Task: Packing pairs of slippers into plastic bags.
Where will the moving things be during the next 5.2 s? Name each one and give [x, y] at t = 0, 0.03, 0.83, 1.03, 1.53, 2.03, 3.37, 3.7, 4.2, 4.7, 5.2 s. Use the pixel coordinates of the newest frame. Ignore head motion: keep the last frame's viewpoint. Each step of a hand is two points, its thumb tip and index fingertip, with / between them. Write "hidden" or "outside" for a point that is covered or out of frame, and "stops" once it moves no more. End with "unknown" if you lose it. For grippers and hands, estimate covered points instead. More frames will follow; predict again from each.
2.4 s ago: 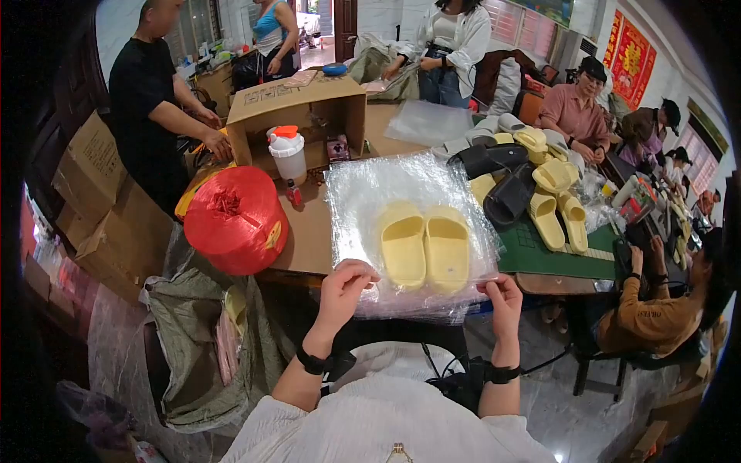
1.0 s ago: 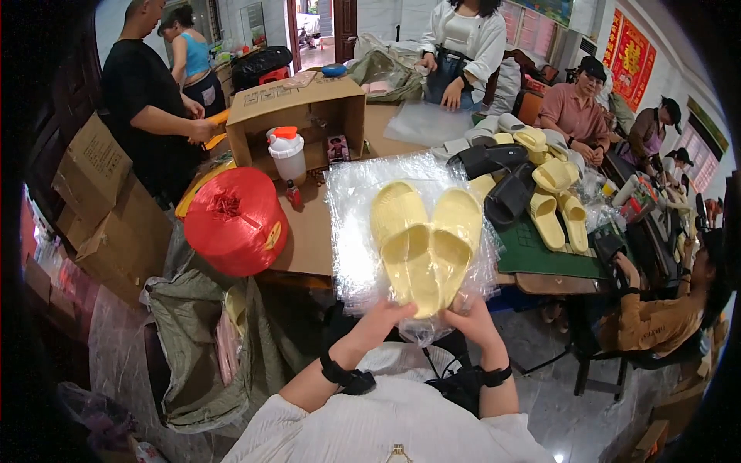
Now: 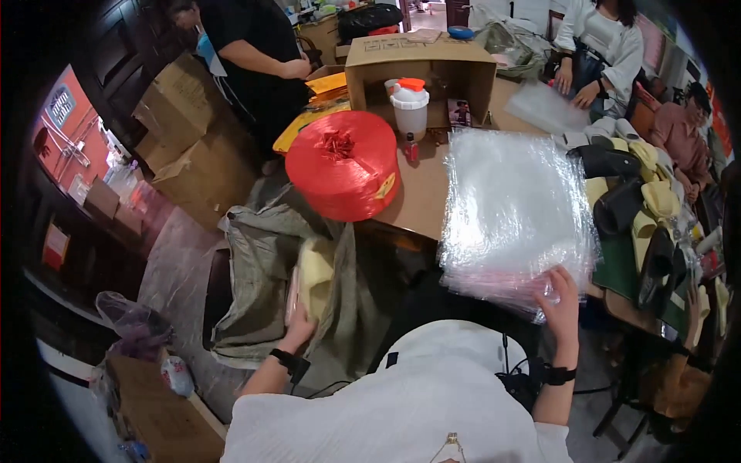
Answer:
pair of black slippers: [611, 185] [611, 185] [611, 185] [611, 185] [611, 185] [611, 185] [616, 196] [547, 236] [551, 232] [544, 232] [575, 261]
left hand: [312, 312]/[307, 301] [320, 321]/[316, 311] [313, 301]/[313, 294] [335, 265]/[322, 270] [503, 257]/[509, 232] [501, 262]/[504, 237] [503, 264]/[505, 237] [501, 264]/[504, 238] [502, 264]/[505, 238] [502, 263]/[505, 238] [503, 269]/[506, 238]
right hand: [541, 297]/[552, 275] [540, 297]/[552, 274] [534, 297]/[548, 274] [541, 302]/[556, 281] [537, 299]/[549, 278] [614, 214]/[628, 205] [641, 194]/[642, 191] [567, 216]/[568, 214] [560, 222]/[571, 223] [549, 230]/[559, 228] [582, 263]/[589, 268]

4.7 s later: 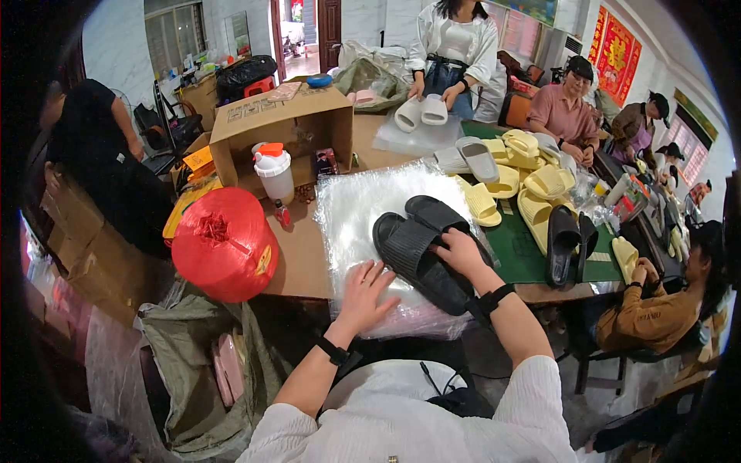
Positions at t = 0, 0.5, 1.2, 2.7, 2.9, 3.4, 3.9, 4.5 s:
pair of black slippers: [432, 252] [471, 267] [518, 311] [445, 322] [449, 318] [446, 316] [393, 276] [410, 277]
clear plastic bag: hidden [390, 250] [404, 255] [403, 249] [405, 245] [439, 255] [422, 258] [409, 258]
left hand: [396, 298]/[392, 274] [399, 304]/[392, 274] [401, 301]/[403, 281] [394, 277]/[406, 265] [390, 277]/[401, 262] [428, 320]/[442, 306] [419, 317]/[433, 300] [438, 354]/[464, 345]
right hand: [435, 250]/[445, 244] [478, 268]/[488, 270] [527, 320]/[535, 304] [463, 331]/[473, 326] [460, 332]/[469, 327] [428, 315]/[434, 310] [383, 287]/[384, 281] [410, 290]/[418, 288]

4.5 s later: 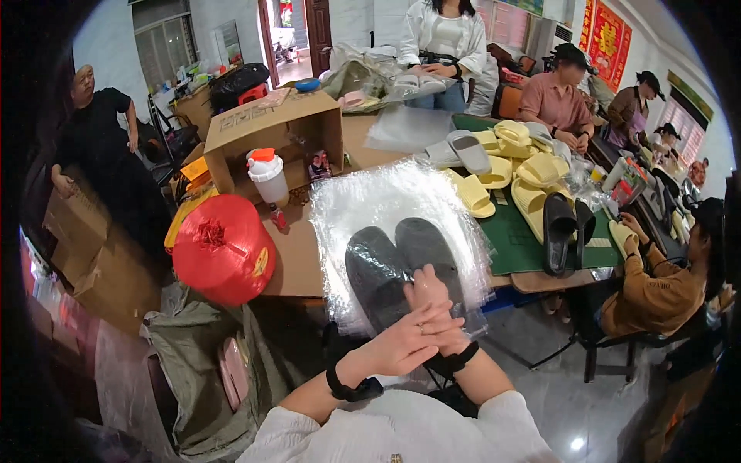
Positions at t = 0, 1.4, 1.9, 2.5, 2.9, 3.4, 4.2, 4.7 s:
pair of black slippers: [404, 272] [405, 252] [409, 254] [403, 242] [389, 238] [184, 272] [229, 381] [229, 381]
clear plastic bag: [399, 252] [403, 257] [405, 246] [403, 244] [391, 242] [187, 275] [229, 381] [229, 381]
left hand: [434, 347]/[460, 337] [349, 316]/[352, 316] [351, 303]/[354, 301] [380, 297]/[378, 284] [380, 304]/[377, 285] [208, 340]/[191, 329] [253, 429]/[254, 430] [250, 344]/[244, 342]
right hand: [406, 285]/[415, 283] [478, 287]/[476, 290] [488, 273]/[486, 269] [443, 290]/[460, 274] [412, 313]/[430, 298] [418, 303]/[429, 272] [426, 292]/[432, 266] [425, 294]/[436, 269]

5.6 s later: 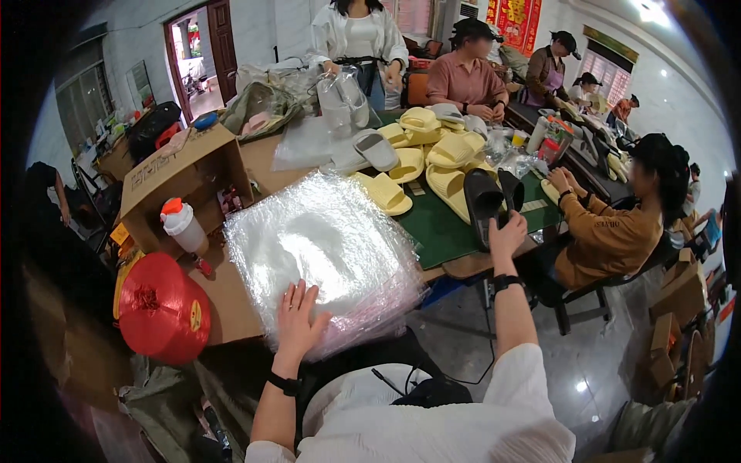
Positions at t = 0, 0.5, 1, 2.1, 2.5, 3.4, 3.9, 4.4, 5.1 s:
pair of black slippers: [493, 204] [490, 214] [489, 217] [347, 271] [420, 275] [435, 297] [377, 328] [383, 324] [330, 278]
right hand: [492, 220]/[510, 211] [490, 252]/[494, 250] [482, 211]/[504, 218] [345, 268]/[357, 262] [431, 272]/[437, 273] [446, 297]/[443, 288] [406, 334]/[400, 314] [393, 322]/[410, 320] [335, 285]/[345, 282]

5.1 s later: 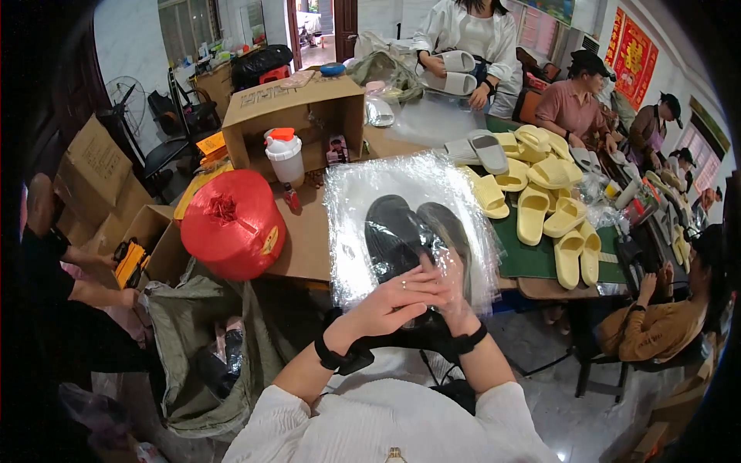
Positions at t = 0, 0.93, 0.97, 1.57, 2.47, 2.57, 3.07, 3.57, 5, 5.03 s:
pair of black slippers: [417, 252] [412, 244] [412, 244] [412, 244] [413, 252] [412, 253] [402, 252] [399, 257] [420, 251] [422, 247]
clear plastic bag: [412, 237] [405, 240] [405, 240] [411, 244] [410, 248] [410, 249] [409, 248] [406, 253] [420, 253] [422, 249]
left hand: [425, 308]/[445, 301] [360, 277]/[355, 265] [359, 277]/[352, 263] [364, 305]/[363, 307] [351, 296]/[357, 294] [349, 295]/[355, 292] [337, 281]/[345, 279] [344, 295]/[346, 297] [374, 292]/[379, 276] [377, 293]/[381, 276]
right hand: [419, 260]/[428, 261] [425, 343]/[424, 323] [431, 360]/[426, 344] [464, 315]/[464, 308] [473, 301]/[469, 296] [474, 302]/[469, 297] [501, 290]/[498, 288] [460, 313]/[458, 313] [438, 311]/[449, 297] [438, 310]/[451, 294]

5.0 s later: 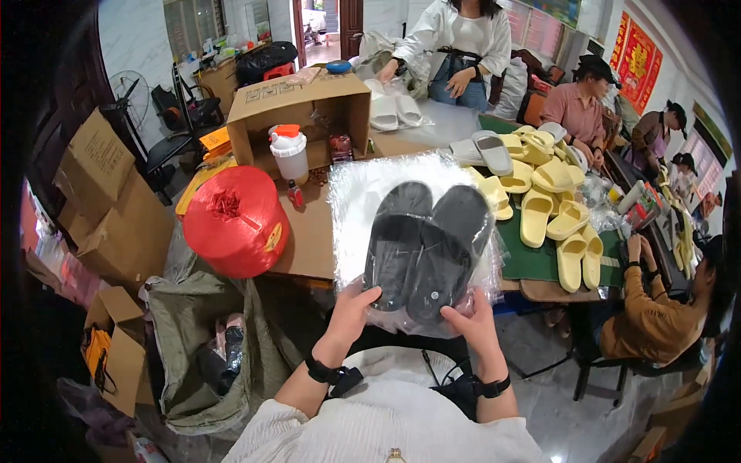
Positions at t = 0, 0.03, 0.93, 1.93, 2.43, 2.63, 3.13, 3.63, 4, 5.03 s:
pair of black slippers: [426, 250] [429, 246] [202, 297] [221, 346] [223, 349] stops
clear plastic bag: [426, 252] [429, 248] [204, 299] [221, 346] [223, 349] stops
pair of yellow slippers: [579, 259] [579, 259] [579, 259] [579, 259] [579, 259] [579, 259] [579, 259] [579, 259] [580, 256] [426, 226]
left hand: [379, 290]/[384, 274] [381, 292]/[386, 274] [171, 336]/[166, 313] [247, 344]/[231, 326] [242, 312]/[232, 316] [296, 271]/[289, 273] [385, 268]/[383, 244] stops
right hand: [442, 311]/[453, 298] [442, 310]/[455, 295] [412, 264]/[428, 235] [411, 266]/[428, 238] [410, 265]/[427, 237] [411, 265]/[428, 238] [409, 265]/[427, 238] [517, 254]/[532, 243] [554, 270]/[574, 268] [419, 274]/[435, 250]

